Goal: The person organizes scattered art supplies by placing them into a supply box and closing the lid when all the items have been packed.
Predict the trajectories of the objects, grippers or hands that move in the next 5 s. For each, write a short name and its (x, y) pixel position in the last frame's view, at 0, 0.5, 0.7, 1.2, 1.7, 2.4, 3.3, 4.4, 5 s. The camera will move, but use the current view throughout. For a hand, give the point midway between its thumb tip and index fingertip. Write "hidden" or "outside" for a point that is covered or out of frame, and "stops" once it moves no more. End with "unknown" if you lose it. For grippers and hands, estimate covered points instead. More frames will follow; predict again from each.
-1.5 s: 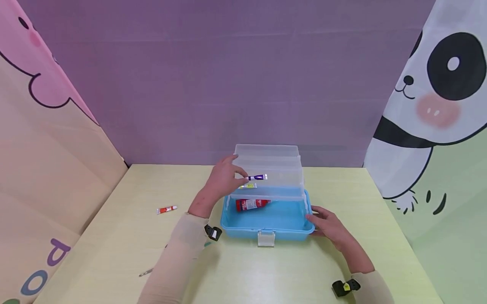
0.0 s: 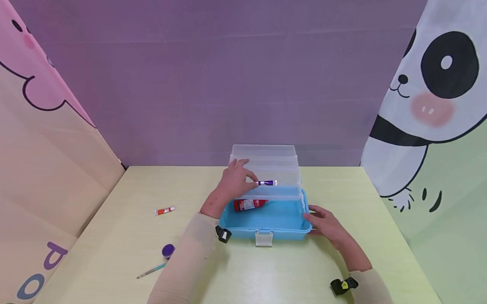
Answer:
left hand: (250, 183) (250, 183) (251, 180) (248, 181) (239, 184) (214, 190) (173, 199) (165, 207) (166, 210)

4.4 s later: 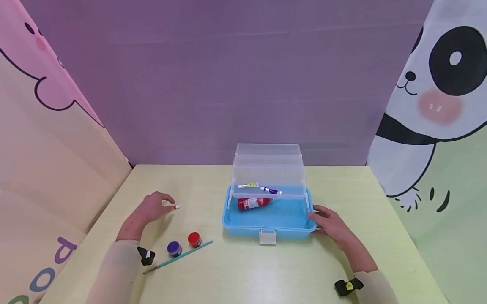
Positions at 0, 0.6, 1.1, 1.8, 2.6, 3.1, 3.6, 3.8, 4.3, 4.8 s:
orange paint tube: (172, 208) (171, 208) (168, 211) (170, 207) (171, 207) (169, 206) (170, 198) (173, 194) (179, 188) (196, 179)
left hand: (170, 205) (171, 208) (168, 214) (160, 215) (160, 213) (159, 212) (159, 203) (161, 200) (168, 191) (184, 183)

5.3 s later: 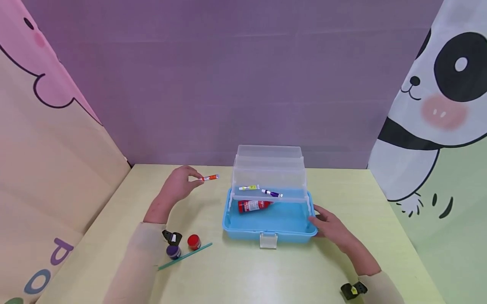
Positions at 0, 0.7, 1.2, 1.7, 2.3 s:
orange paint tube: (210, 177) (225, 180) (232, 180) (242, 180) (251, 179)
left hand: (197, 180) (212, 182) (219, 182) (227, 181) (237, 179)

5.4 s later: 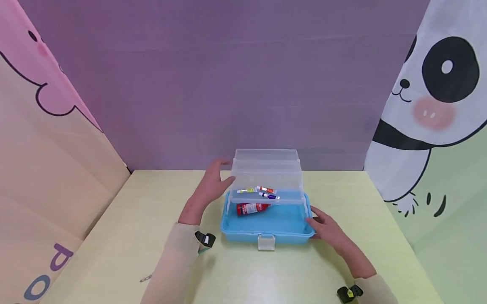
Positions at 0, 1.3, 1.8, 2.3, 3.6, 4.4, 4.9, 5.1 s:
purple paint jar: (171, 254) (171, 254) (171, 254) (171, 254) (171, 256) (167, 246) (174, 228) (178, 220)
left hand: (225, 169) (187, 220) (169, 245) (169, 252) (169, 253) (165, 243) (171, 225) (174, 217)

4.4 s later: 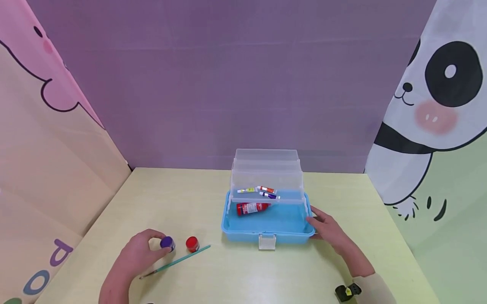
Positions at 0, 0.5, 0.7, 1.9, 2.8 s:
purple paint jar: (167, 244) (174, 226) (178, 218) (211, 179) (232, 164)
left hand: (165, 241) (171, 223) (175, 215) (206, 178) (227, 164)

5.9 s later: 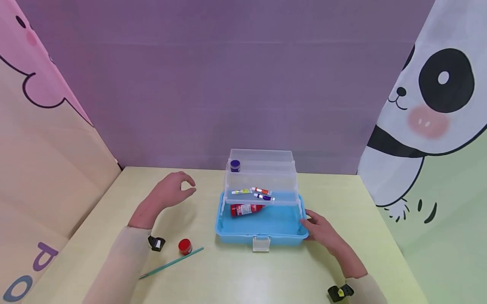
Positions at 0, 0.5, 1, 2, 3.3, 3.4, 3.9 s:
red paint jar: (185, 247) (185, 247) (185, 247) (185, 247) (188, 218) (189, 214) (198, 200)
left hand: (189, 187) (167, 215) (167, 235) (178, 241) (184, 218) (186, 215) (194, 202)

